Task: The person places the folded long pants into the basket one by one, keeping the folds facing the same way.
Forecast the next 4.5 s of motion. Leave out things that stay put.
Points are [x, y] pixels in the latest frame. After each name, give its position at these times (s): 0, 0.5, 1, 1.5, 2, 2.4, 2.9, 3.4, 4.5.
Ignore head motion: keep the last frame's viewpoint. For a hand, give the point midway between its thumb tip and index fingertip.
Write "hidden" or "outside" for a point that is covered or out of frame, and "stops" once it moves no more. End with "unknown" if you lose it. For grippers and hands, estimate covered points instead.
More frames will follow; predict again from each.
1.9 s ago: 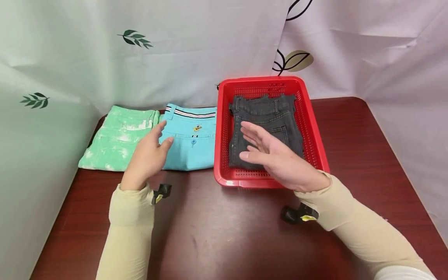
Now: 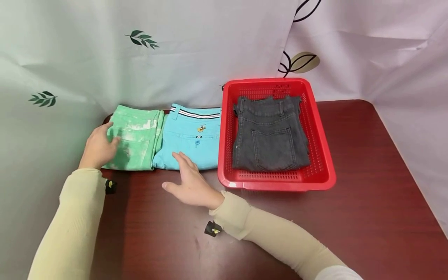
green tie-dye folded pants: [132, 138] [132, 138] [132, 138] [132, 138] [129, 140] [128, 144] [125, 150] [123, 157] [123, 158]
left hand: [108, 127] [102, 129] [102, 133] [101, 134] [101, 137] [99, 140] [94, 148] [90, 157] [83, 157]
right hand: [163, 168] [151, 172] [142, 175] [138, 177] [135, 185] [135, 183] [135, 188] [134, 194] [142, 170]

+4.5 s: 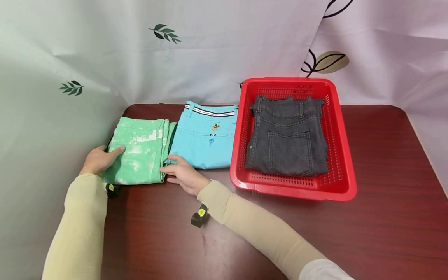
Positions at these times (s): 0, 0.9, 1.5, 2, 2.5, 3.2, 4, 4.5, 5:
green tie-dye folded pants: [139, 151] [135, 154] [131, 158] [128, 158] [128, 154] [131, 148] [131, 141] [132, 138] [134, 135]
left hand: [103, 146] [104, 155] [101, 160] [99, 161] [99, 156] [100, 150] [100, 144] [101, 142] [103, 139]
right hand: [157, 163] [156, 165] [157, 163] [156, 164] [157, 160] [157, 154] [165, 145] [168, 142] [171, 141]

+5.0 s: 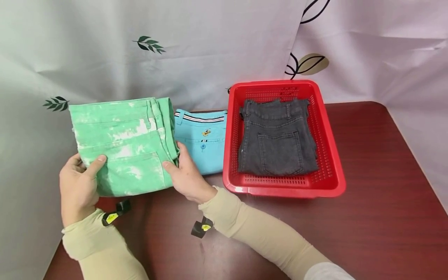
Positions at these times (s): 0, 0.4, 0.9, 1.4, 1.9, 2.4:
green tie-dye folded pants: [123, 146] [131, 141] [142, 137] [156, 133] [172, 131] [185, 129]
left hand: [91, 152] [97, 152] [106, 149] [118, 146] [132, 144] [146, 142]
right hand: [162, 149] [170, 145] [182, 142] [195, 141] [209, 140] [225, 139]

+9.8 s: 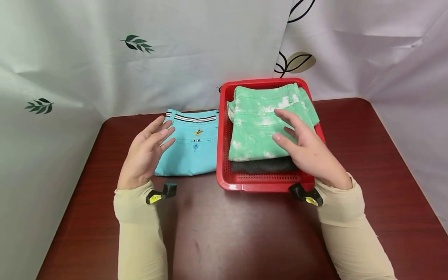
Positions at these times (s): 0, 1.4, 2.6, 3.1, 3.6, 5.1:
light blue folded pants: [190, 144] [190, 144] [190, 144] [190, 144] [190, 144] [178, 152]
left hand: [160, 121] [150, 130] [160, 140] [160, 141] [160, 142] [142, 149]
right hand: [273, 122] [207, 158] [176, 176] [180, 171] [185, 169] [189, 162]

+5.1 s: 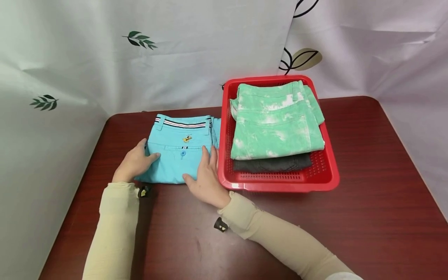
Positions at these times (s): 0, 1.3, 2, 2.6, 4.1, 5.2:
light blue folded pants: [179, 149] [179, 150] [178, 151] [177, 152] [172, 151] [165, 148]
left hand: [144, 146] [145, 144] [142, 147] [140, 146] [135, 143] [126, 139]
right hand: [190, 160] [200, 151] [198, 152] [196, 154] [190, 154] [185, 153]

